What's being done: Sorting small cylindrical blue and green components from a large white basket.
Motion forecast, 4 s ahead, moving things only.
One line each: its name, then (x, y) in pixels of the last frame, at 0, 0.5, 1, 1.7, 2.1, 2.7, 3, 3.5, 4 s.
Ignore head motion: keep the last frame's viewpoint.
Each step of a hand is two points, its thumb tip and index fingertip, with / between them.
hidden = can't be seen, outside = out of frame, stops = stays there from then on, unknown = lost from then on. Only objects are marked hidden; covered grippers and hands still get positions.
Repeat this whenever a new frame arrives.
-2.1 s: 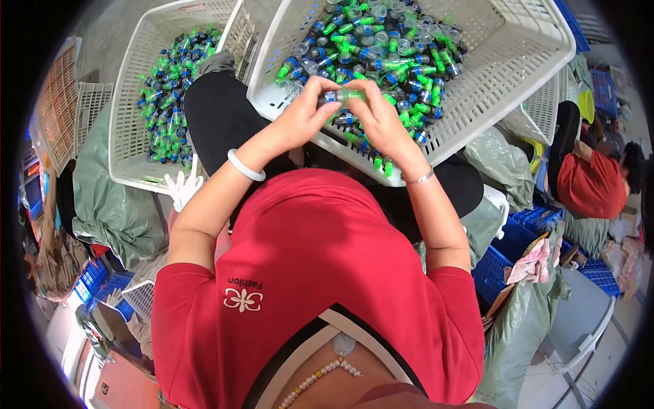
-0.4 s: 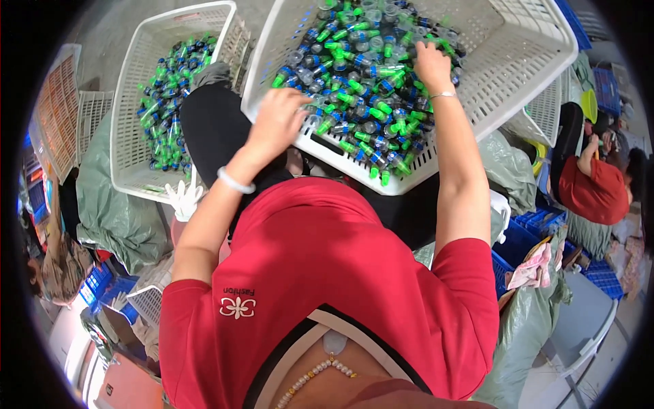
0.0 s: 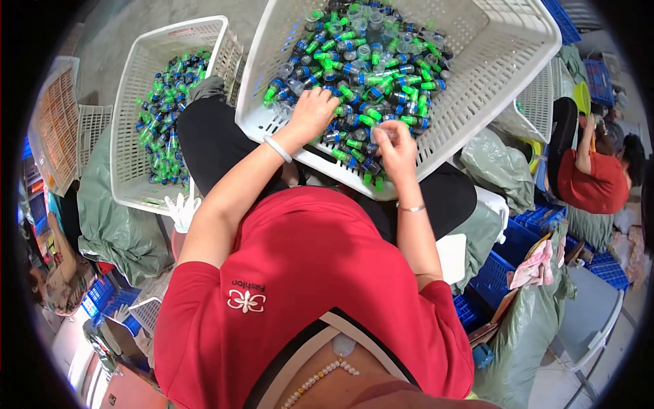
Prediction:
blue and green cylindrical component: hidden (330, 132) (335, 141) (321, 176) (309, 173) hidden hidden hidden hidden
clear plastic cap: (378, 135) (363, 136) (345, 151) (328, 177) (313, 175) hidden hidden hidden hidden
blue and green cylindrical component: hidden hidden hidden hidden hidden hidden (303, 111) (339, 108) (355, 127)
clear plastic cap: hidden hidden hidden hidden hidden hidden (345, 96) (363, 106) (361, 126)
left hand: (331, 115)/(334, 103) (324, 120)/(331, 120) (337, 136)/(328, 122) (320, 150)/(321, 128) (303, 159)/(309, 142) (211, 141)/(213, 133) (304, 111)/(305, 101) (335, 117)/(332, 101) (349, 135)/(352, 115)
right hand: (371, 131)/(380, 125) (357, 130)/(366, 127) (348, 142)/(350, 143) (317, 187)/(329, 171) (312, 177)/(311, 183) (308, 127)/(311, 114) (337, 99)/(343, 94) (358, 103)/(362, 101) (354, 106)/(348, 114)

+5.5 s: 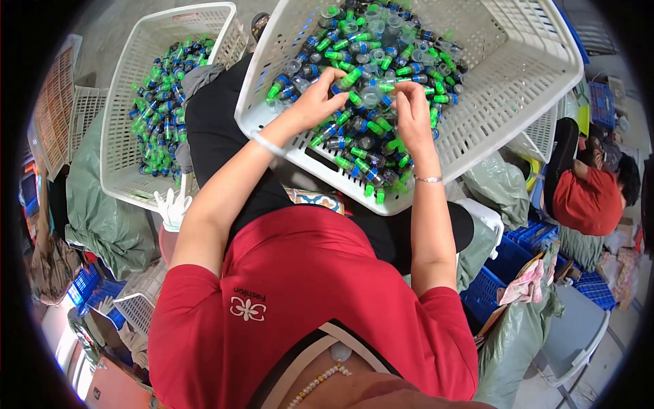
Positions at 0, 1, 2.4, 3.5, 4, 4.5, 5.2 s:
blue and green cylindrical component: (345, 82) (262, 107) (292, 154) hidden hidden hidden hidden
clear plastic cap: hidden (297, 97) (303, 152) hidden hidden hidden hidden
bunch of blue-green components and clear caps: (378, 45) (378, 45) (378, 45) (388, 40) (390, 44) (365, 63) (334, 77)
left hand: (349, 98)/(344, 81) (259, 117)/(256, 102) (293, 163)/(298, 140) (382, 13)/outside (403, 22)/(391, 14) (373, 38)/(355, 37) (316, 76)/(331, 82)
right hand: (392, 97)/(396, 88) (297, 99)/(303, 92) (309, 144)/(322, 167) (434, 35)/(446, 38) (416, 23)/(410, 31) (378, 40)/(375, 44) (325, 119)/(331, 95)

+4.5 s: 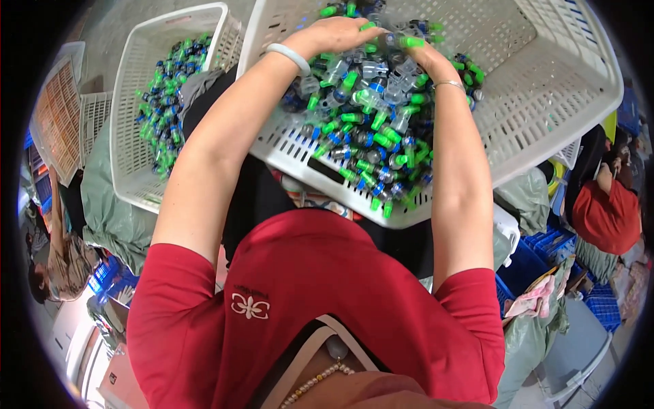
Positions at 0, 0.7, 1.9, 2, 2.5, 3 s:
blue and green cylindrical component: hidden hidden (299, 122) (311, 124) (321, 151) (332, 153)
clear plastic cap: hidden hidden (346, 95) (338, 108) (335, 153) (342, 152)
bunch of blue-green components and clear caps: (373, 66) (311, 117) stops
left hand: (383, 35)/(364, 32) (315, 85)/(336, 88) (301, 129)/(296, 112) (309, 132)/(304, 113) (325, 164)/(322, 140) (334, 159)/(333, 142)
right hand: (390, 36)/(389, 38) (325, 136)/(331, 108) (343, 97)/(344, 85) (331, 105)/(333, 91) (335, 129)/(330, 126) (354, 125)/(348, 130)

